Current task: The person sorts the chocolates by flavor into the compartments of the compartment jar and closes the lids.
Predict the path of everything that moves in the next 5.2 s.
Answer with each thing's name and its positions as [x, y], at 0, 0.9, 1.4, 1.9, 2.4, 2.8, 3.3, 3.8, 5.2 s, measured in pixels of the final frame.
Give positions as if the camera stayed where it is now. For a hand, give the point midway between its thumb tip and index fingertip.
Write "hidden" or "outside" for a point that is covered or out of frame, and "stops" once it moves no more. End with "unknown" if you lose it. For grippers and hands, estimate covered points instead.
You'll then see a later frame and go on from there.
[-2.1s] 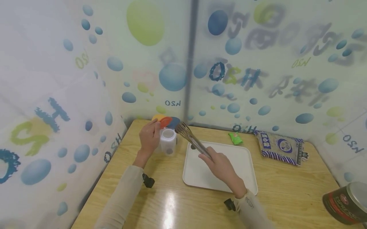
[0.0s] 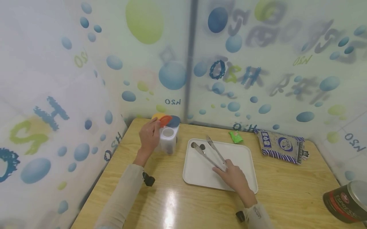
metal tongs: [214, 157] [215, 159] [214, 158] [209, 150] [192, 140] [185, 140] [185, 140] [202, 141] [207, 155]
dark round chocolate: [202, 147] [203, 146] [202, 145] [197, 136] [176, 127] [170, 128] hidden hidden hidden
right hand: [216, 166] [215, 167] [215, 165] [210, 159] [194, 152] [187, 150] [189, 153] [203, 153] [208, 163]

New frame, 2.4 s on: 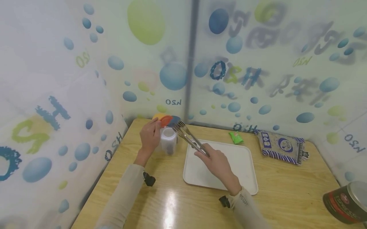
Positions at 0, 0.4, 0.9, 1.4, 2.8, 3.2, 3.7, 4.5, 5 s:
metal tongs: [192, 140] [186, 140] [186, 140] [203, 141] [207, 155] [207, 155] [204, 145] [185, 140] [186, 140]
dark round chocolate: [193, 146] [193, 146] [193, 146] [193, 146] [193, 146] [195, 145] [191, 133] [171, 127] [171, 129]
right hand: [194, 152] [188, 150] [189, 153] [203, 153] [208, 164] [208, 164] [204, 156] [187, 151] [188, 152]

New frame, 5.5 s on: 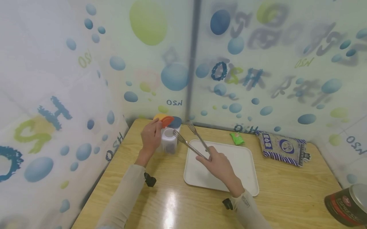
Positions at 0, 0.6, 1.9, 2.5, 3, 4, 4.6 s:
metal tongs: [197, 144] [231, 155] [284, 194] stops
orange compartment lid: [167, 122] [167, 122] [167, 121] [169, 125] [170, 133] stops
right hand: [199, 156] [228, 161] [281, 199] [277, 203] [276, 181] [174, 129] [174, 129]

